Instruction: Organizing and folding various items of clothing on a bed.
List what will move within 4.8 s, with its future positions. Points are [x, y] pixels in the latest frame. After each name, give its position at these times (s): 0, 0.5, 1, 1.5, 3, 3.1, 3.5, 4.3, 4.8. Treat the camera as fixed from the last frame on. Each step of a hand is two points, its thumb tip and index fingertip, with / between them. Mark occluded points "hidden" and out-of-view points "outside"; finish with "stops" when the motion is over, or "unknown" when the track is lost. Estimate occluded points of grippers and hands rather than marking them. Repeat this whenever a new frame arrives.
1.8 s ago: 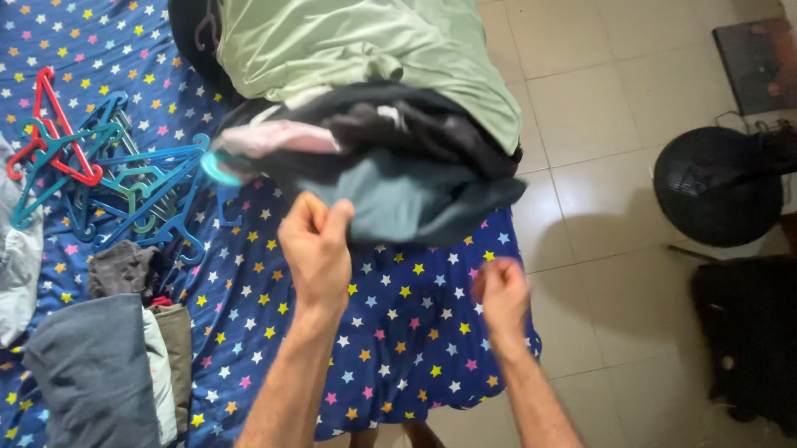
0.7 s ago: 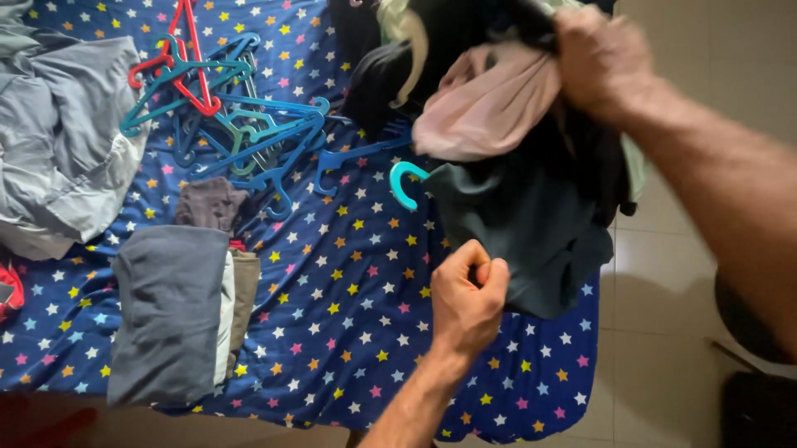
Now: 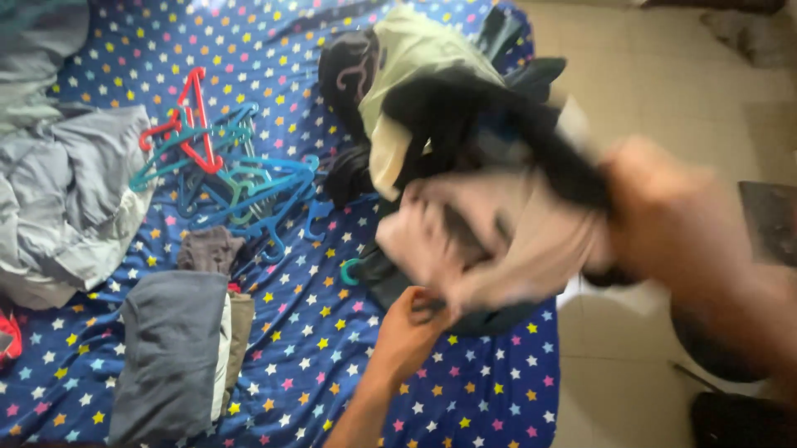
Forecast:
pink shirt: [498, 236] outside outside outside outside outside outside outside outside
cream and black shirt: [467, 118] [476, 324] [575, 364] outside hidden outside outside outside outside
left hand: [450, 311]/[434, 301] [458, 389]/[443, 363] outside/[505, 421] outside outside/[778, 441] outside [484, 329]/[479, 337] outside outside
right hand: [594, 204]/[608, 182] outside/[478, 413] outside/[567, 427] outside unknown

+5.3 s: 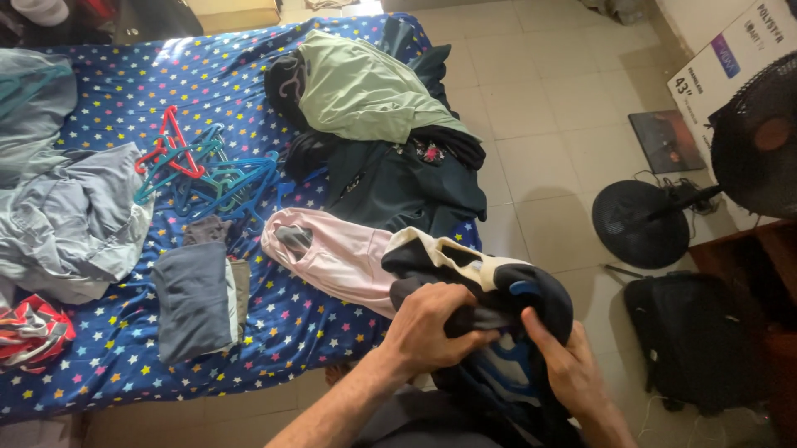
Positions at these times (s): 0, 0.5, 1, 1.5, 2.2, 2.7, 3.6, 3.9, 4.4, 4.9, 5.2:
cream and black shirt: [479, 274] [558, 302] [661, 280] [504, 120] [308, 177] stops
dark gray trousers: [479, 342] [454, 366] [365, 357] [385, 355] [368, 323] [411, 315] [371, 352] [343, 336] [333, 342] [308, 336] [365, 335]
blue plastic hanger: [504, 355] [445, 360] [288, 372] [320, 363] [353, 284] [447, 314] [324, 363] [276, 354] [262, 364] [253, 387] [247, 401]
left hand: [494, 341]/[475, 310] [430, 348]/[395, 344] [223, 334]/[213, 348] [269, 330]/[254, 354] [292, 313]/[291, 287] [291, 299]/[298, 273] [307, 354]/[264, 371] [243, 339]/[213, 366] [260, 346]/[251, 380] [263, 364]/[232, 398] [259, 391]/[253, 413]
right hand: [533, 325]/[526, 323] [671, 282]/[654, 282] [771, 255]/[736, 247] [384, 169]/[408, 170] [380, 295]/[392, 281] [487, 310]/[502, 317] [423, 367]/[399, 345] [441, 357]/[424, 341] [313, 345]/[316, 345] [346, 288]/[331, 306] [315, 343]/[326, 344]

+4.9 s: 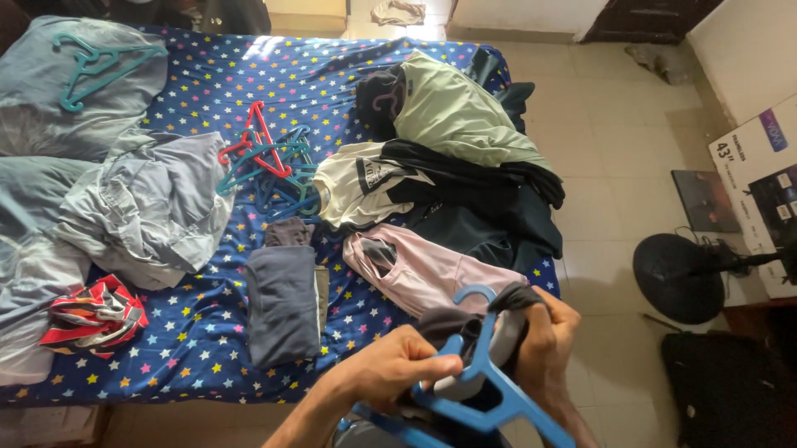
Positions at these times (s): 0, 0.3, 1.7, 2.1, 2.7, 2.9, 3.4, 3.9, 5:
pink shirt: [426, 270] [426, 270] [426, 270] [481, 244] [477, 79] [454, 92] stops
dark gray trousers: [479, 336] [501, 341] hidden hidden hidden [600, 395] [668, 393] [685, 348] [584, 368]
blue plastic hanger: [479, 380] [490, 392] [286, 142] [286, 142] hidden hidden hidden hidden hidden
left hand: [452, 358]/[416, 387] [462, 383]/[437, 403] [439, 297]/[425, 296] [469, 210]/[477, 206] [532, 214]/[533, 219] [601, 357]/[603, 340] [680, 352]/[668, 339] outside/[795, 273] [530, 327]/[526, 327]
right hand: [526, 296]/[502, 311] [451, 343]/[455, 345] unknown

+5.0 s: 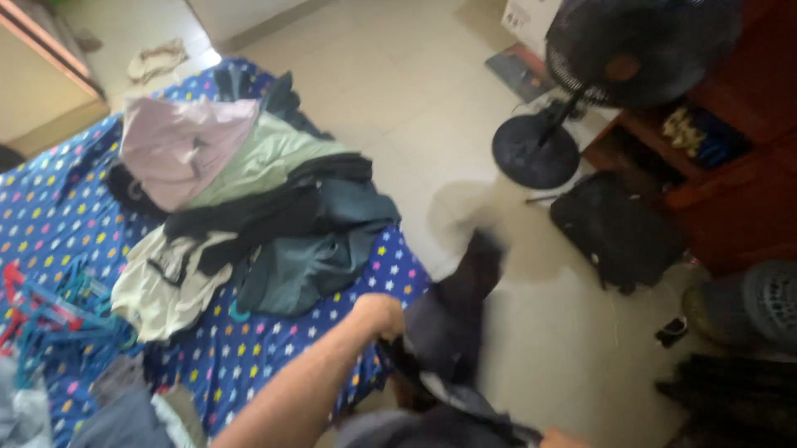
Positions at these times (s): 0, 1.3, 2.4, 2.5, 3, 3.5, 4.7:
dark gray trousers: [448, 336] [481, 363] [448, 395] [441, 404] [450, 401] [428, 402] [436, 409]
left hand: [384, 329]/[386, 327] [413, 356]/[409, 354] [385, 379]/[385, 385] [391, 385]/[385, 390] [399, 396]/[387, 398] [412, 381]/[412, 382] [409, 406]/[407, 394]

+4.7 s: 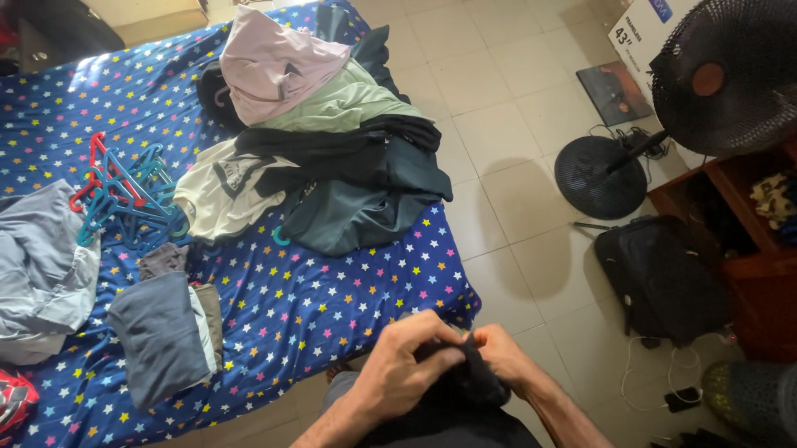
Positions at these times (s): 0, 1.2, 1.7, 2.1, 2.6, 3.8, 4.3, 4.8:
dark gray trousers: [467, 373] [360, 321] [298, 386] [252, 338] [228, 358] [173, 357] [186, 352] [193, 375]
left hand: [458, 354]/[457, 344] [330, 314]/[326, 304] [355, 423]/[360, 404] [299, 391]/[293, 383] [233, 346]/[236, 338] [144, 316]/[151, 316] [153, 328]/[164, 314] [182, 365]/[189, 349]
right hand: [456, 355]/[457, 358] [315, 261]/[308, 269] [325, 363]/[321, 372] [303, 317]/[303, 322] [279, 335]/[269, 329] [202, 323]/[213, 307] [212, 309]/[209, 305] [221, 347]/[197, 329]

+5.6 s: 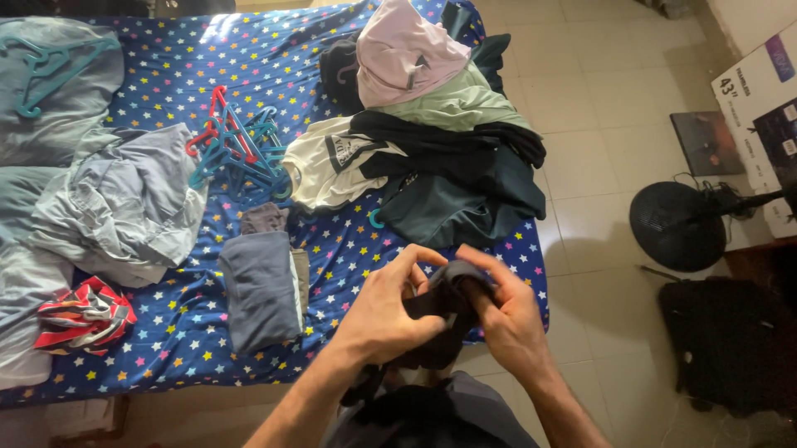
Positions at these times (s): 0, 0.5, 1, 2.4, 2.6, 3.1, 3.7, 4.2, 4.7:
dark gray trousers: [446, 311] [463, 302] [468, 305] [565, 297] [598, 304] [584, 288] [494, 388] [500, 336] [496, 350]
left hand: [439, 320]/[440, 267] [442, 287]/[448, 266] [468, 254]/[483, 232] [403, 341]/[410, 300] [441, 369]/[447, 345] [422, 278]/[415, 289] outside/[365, 446] [331, 368]/[352, 304] [355, 398]/[352, 353]
right hand: [464, 285]/[455, 258] [498, 270]/[498, 256] [489, 260]/[486, 226] [713, 303]/[667, 235] [752, 287]/[715, 243] [719, 240]/[696, 219] [658, 402]/[620, 382] [633, 269]/[607, 255] [654, 315]/[623, 286]

